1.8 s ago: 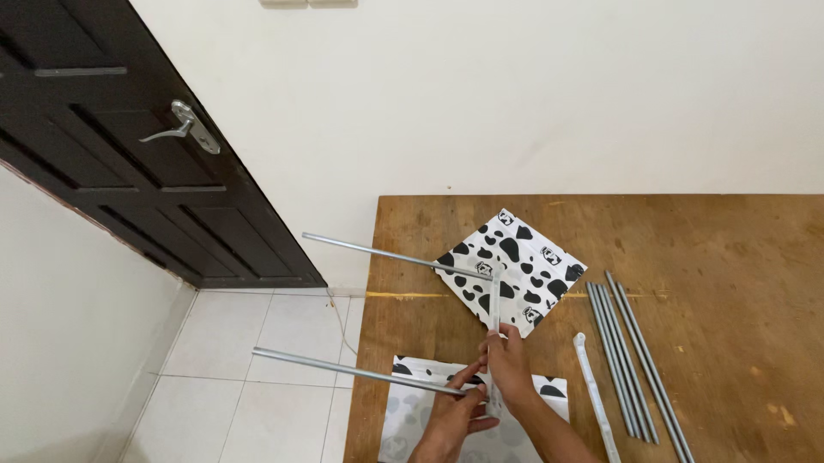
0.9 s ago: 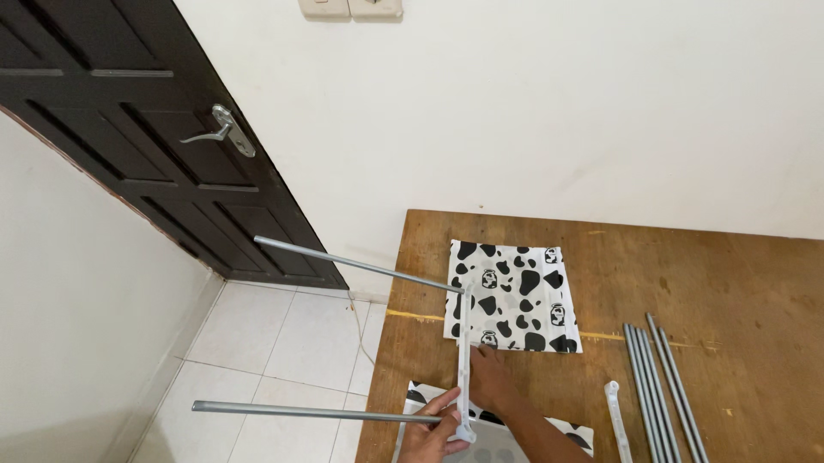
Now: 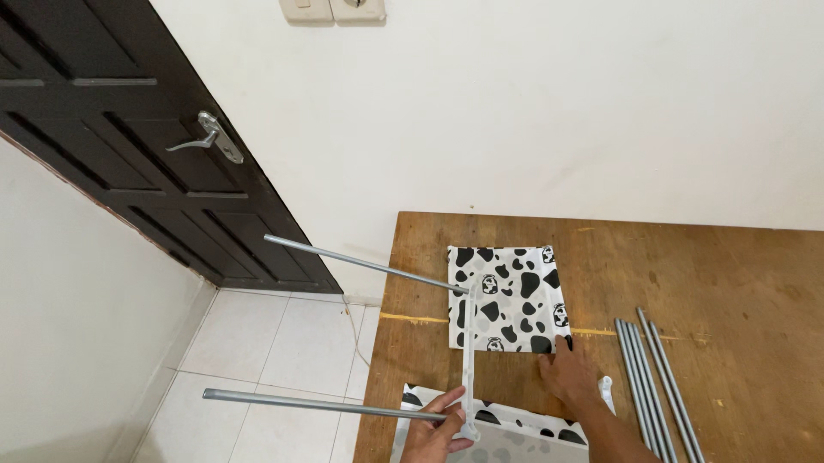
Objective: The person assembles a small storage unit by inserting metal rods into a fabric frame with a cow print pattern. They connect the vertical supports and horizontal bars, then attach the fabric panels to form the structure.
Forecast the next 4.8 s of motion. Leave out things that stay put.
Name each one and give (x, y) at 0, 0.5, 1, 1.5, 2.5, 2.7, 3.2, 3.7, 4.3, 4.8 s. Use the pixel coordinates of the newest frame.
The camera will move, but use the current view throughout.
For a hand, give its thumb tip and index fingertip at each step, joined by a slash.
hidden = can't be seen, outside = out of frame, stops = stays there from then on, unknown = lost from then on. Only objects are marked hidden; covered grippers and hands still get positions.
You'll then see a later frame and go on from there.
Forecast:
white plastic connector bar: (470, 360) (527, 373) (556, 368) (573, 354) (523, 380) (598, 387) (629, 435) (613, 406) (610, 409) (612, 416)
long gray metal rod: (330, 406) (394, 378) (416, 428) (404, 441) (356, 399) (371, 412) (419, 443) (426, 438) (430, 442) (435, 447)
long gray metal rod: (366, 264) (445, 277) (445, 288) (466, 277) (383, 368) (388, 390) (416, 437) (423, 432) (426, 437) (431, 442)
left hand: (461, 413)/(461, 392) (499, 414)/(503, 410) (549, 462)/(536, 444) (540, 442)/(516, 433) (487, 347)/(468, 348) (488, 350)/(465, 360) (492, 395)/(471, 411) (492, 402)/(473, 410) (497, 410)/(475, 425) (504, 401)/(486, 418)
right hand: (542, 354)/(560, 338) (526, 372)/(512, 376) (560, 377)/(541, 381) (574, 369)/(553, 369) (541, 412)/(524, 422) (584, 412)/(586, 415) outside (606, 412)/(617, 422) (606, 419)/(626, 412) (590, 421)/(620, 407)

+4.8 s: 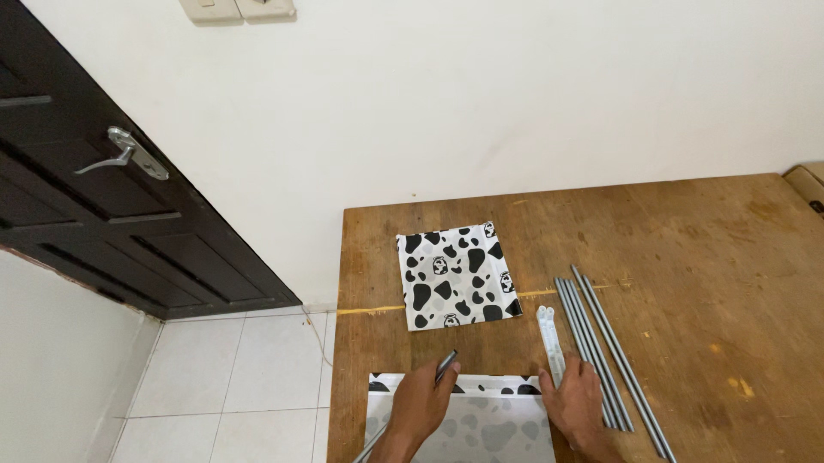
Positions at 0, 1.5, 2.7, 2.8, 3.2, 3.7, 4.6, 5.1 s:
long gray metal rod: (399, 419) (482, 352) (633, 361) (633, 360) (638, 355) (647, 357) (640, 354) (647, 362)
long gray metal rod: (395, 415) (488, 349) (627, 361) (627, 360) (630, 357) (633, 358) (632, 360) (638, 363)
left hand: (457, 364)/(444, 384) (431, 247)/(454, 250) (466, 388)/(468, 397) (467, 391)/(468, 398) (462, 395)/(463, 399) (462, 396)/(463, 401) (483, 391)/(483, 394) (483, 413)/(478, 413)
right hand: (541, 372)/(565, 355) (511, 401)/(499, 416) (656, 398)/(659, 400) (655, 398)/(659, 400) (662, 395)/(665, 392) (671, 402)/(676, 390) (682, 443)/(675, 407) outside/(675, 411)

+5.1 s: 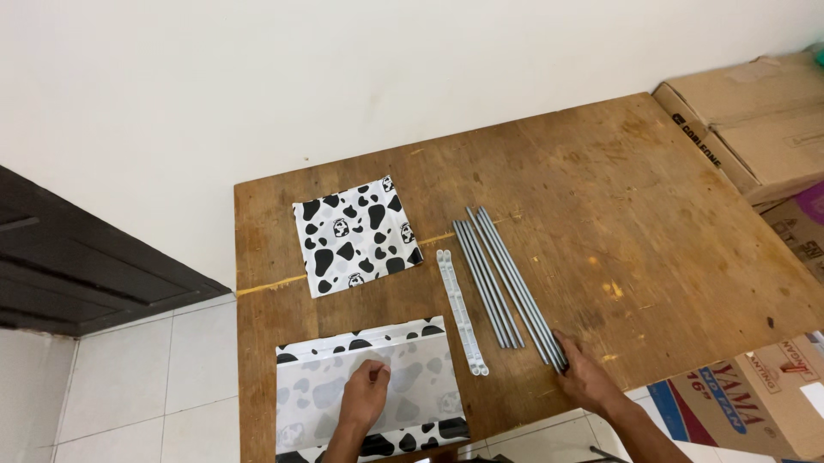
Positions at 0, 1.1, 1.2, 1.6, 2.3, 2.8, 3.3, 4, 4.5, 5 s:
large cow-print fabric panel: (372, 392) (372, 392) (372, 392) (372, 392) (360, 392) (355, 370) (329, 268) (283, 135) (332, 201) (346, 216)
long gray metal rod: (525, 289) (517, 276) (516, 277) (520, 281) (441, 210) stops
long gray metal rod: (519, 292) (512, 278) (511, 279) (515, 282) (437, 211) stops
left hand: (386, 367)/(384, 368) (382, 375)/(380, 374) (382, 375)/(378, 374) (383, 375)/(381, 375) (309, 440)/(261, 430) (305, 424)/(297, 422) (293, 333)/(295, 335) (247, 228)/(267, 248) (290, 254)/(294, 259) (310, 283)/(314, 290)
right hand: (560, 375)/(554, 327) (530, 352)/(546, 327) (530, 353)/(548, 331) (532, 353)/(551, 329) (408, 339)/(403, 313) (393, 303)/(391, 298) (380, 205)/(379, 198) (363, 117)/(362, 118) (410, 240)/(400, 233) (422, 238)/(412, 229)

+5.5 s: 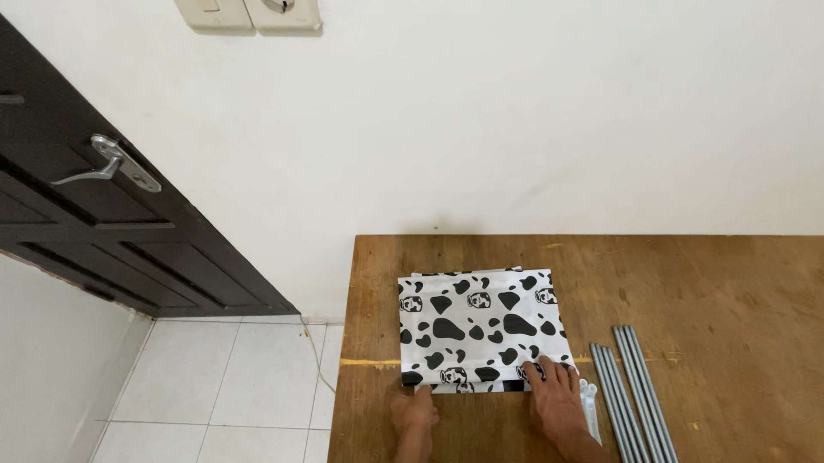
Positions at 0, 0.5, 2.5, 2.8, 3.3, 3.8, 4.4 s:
left hand: (428, 389)/(420, 399) (425, 383)/(413, 382) unknown
right hand: (542, 390)/(527, 361) (536, 394)/(523, 366) outside outside unknown

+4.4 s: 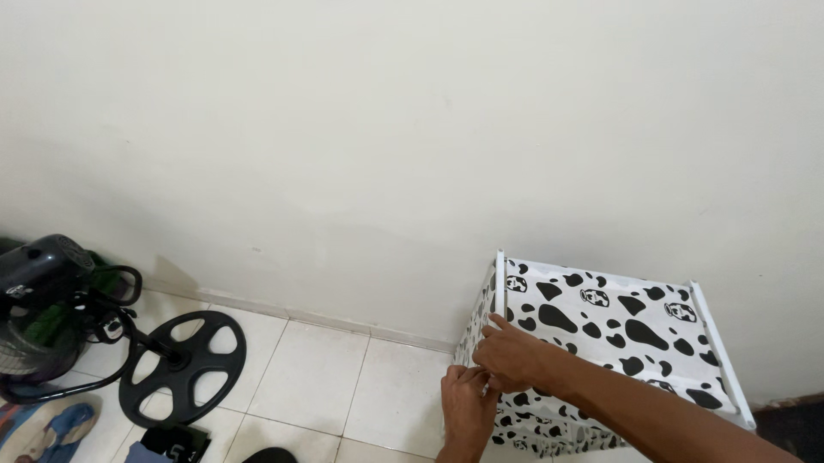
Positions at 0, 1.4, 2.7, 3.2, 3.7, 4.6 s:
left hand: (497, 386)/(494, 380) (458, 279)/(460, 265) (461, 279)/(463, 274) (472, 250)/(471, 236) (639, 257)/(634, 240) (706, 271)/(684, 253)
right hand: (497, 380)/(500, 371) (461, 268)/(465, 263) (463, 265)/(471, 266) (523, 252)/(536, 233) (691, 276)/(715, 257) (698, 277)/(679, 270)

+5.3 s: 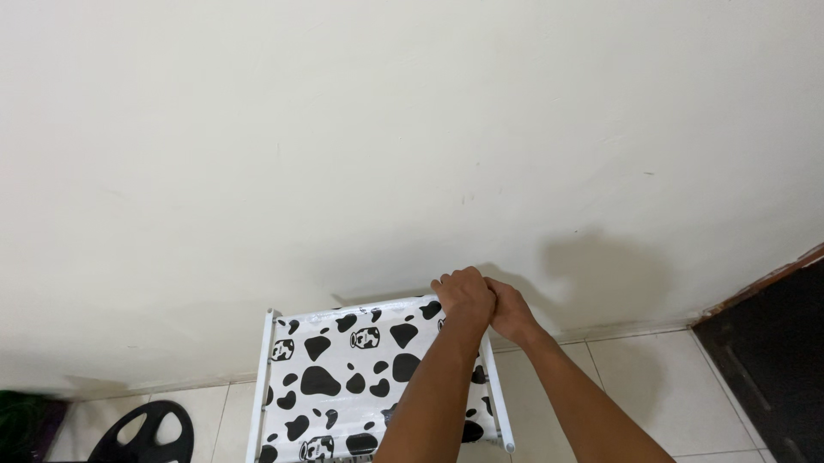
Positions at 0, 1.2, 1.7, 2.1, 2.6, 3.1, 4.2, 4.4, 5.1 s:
left hand: (482, 289)/(472, 292) (484, 294)/(476, 294) (514, 297)/(497, 270) (531, 392)/(527, 367) (545, 455)/(535, 414) (547, 446)/(522, 416) (530, 441)/(519, 410) stops
right hand: (478, 294)/(472, 284) (481, 301)/(482, 286) (509, 314)/(510, 322) (532, 393)/(520, 392) (544, 438)/(532, 413) (535, 434)/(535, 412) (524, 430)/(522, 397) (525, 427)/(521, 393) (528, 425)/(525, 389)

